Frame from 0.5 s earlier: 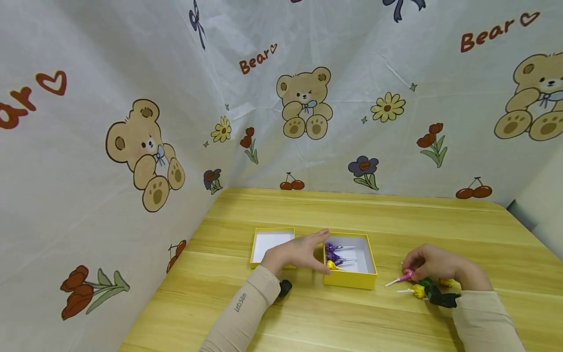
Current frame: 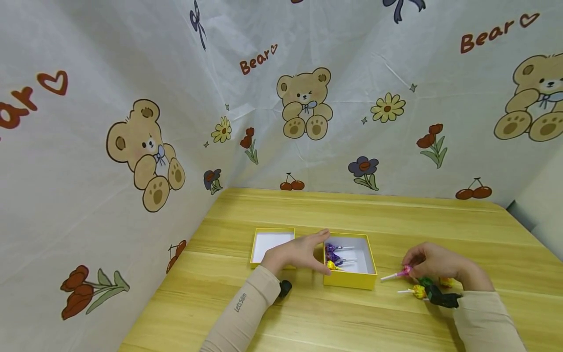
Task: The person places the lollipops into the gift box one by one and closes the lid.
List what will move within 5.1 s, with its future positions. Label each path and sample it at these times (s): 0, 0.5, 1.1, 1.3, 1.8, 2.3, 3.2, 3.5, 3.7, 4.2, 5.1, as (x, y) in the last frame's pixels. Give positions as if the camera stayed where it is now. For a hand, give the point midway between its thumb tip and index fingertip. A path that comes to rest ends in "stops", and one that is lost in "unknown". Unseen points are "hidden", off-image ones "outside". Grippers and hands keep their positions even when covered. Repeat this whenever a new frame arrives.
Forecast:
pink lollipop: (406, 271) (406, 265) (404, 255) (404, 250) (399, 243) (395, 239) (375, 233) (371, 233) (367, 232) (356, 235) (339, 246)
right hand: (412, 272) (411, 266) (407, 256) (406, 249) (403, 243) (397, 239) (379, 234) (375, 234) (372, 234) (360, 236) (343, 247)

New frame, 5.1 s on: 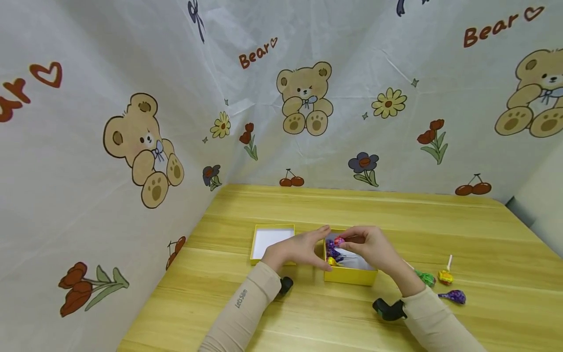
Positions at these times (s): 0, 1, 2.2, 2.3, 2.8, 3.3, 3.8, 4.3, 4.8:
pink lollipop: (340, 242) (331, 247) (331, 253) stops
right hand: (344, 244) (335, 246) (334, 252) (335, 252) (335, 251) (346, 242) (380, 235) (408, 242) (421, 257)

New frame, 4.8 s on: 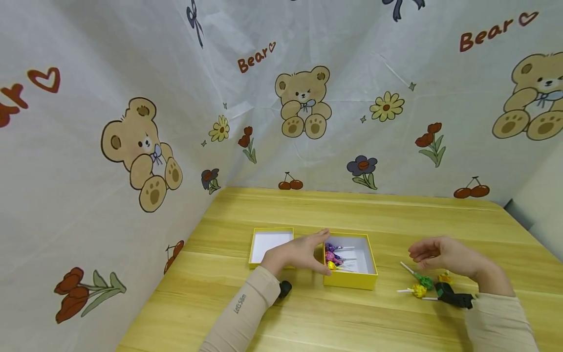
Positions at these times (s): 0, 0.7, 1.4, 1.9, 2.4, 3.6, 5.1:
green lollipop: (425, 283) (424, 282) (423, 280) (420, 278) (427, 283) (423, 281) (417, 255)
right hand: (420, 260) (429, 275) (429, 281) (426, 278) (425, 270) (430, 282) (423, 254)

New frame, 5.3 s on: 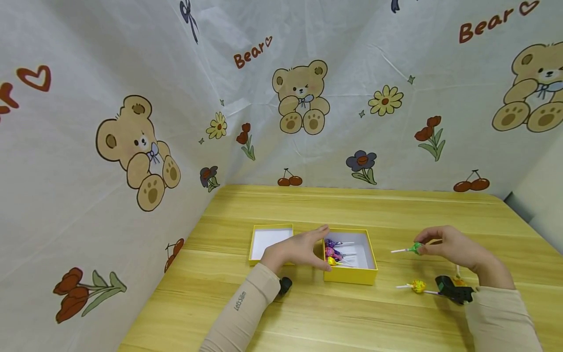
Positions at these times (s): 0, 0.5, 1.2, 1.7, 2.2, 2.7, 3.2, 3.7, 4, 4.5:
green lollipop: (415, 247) (413, 240) (409, 233) (404, 227) (398, 218) (390, 215) (384, 214) (365, 220) (357, 225) (344, 239)
right hand: (422, 247) (418, 239) (411, 232) (407, 226) (402, 219) (395, 216) (389, 215) (370, 222) (362, 227) (350, 240)

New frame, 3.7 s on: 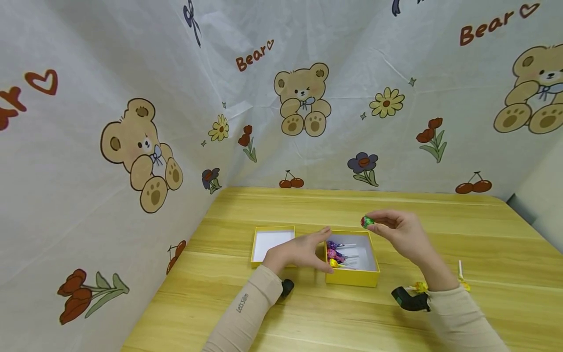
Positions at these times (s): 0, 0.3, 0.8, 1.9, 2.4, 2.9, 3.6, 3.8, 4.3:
green lollipop: (367, 222) (359, 226) (346, 240) (343, 257) (343, 259) (343, 260) stops
right hand: (372, 224) (364, 228) (352, 241) (347, 258) (347, 260) (348, 260) (356, 248) (370, 242) (418, 235)

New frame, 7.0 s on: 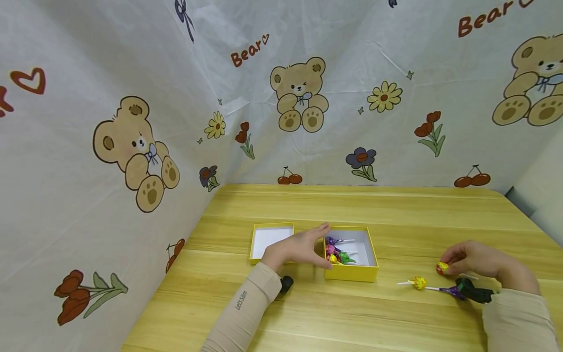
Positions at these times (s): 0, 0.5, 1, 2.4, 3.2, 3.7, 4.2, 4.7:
yellow lollipop: (442, 268) (432, 252) (419, 237) (355, 227) (339, 238) (340, 240) (342, 246) (342, 247)
right hand: (449, 269) (438, 253) (424, 238) (360, 231) (344, 241) (345, 242) (348, 242) (358, 234)

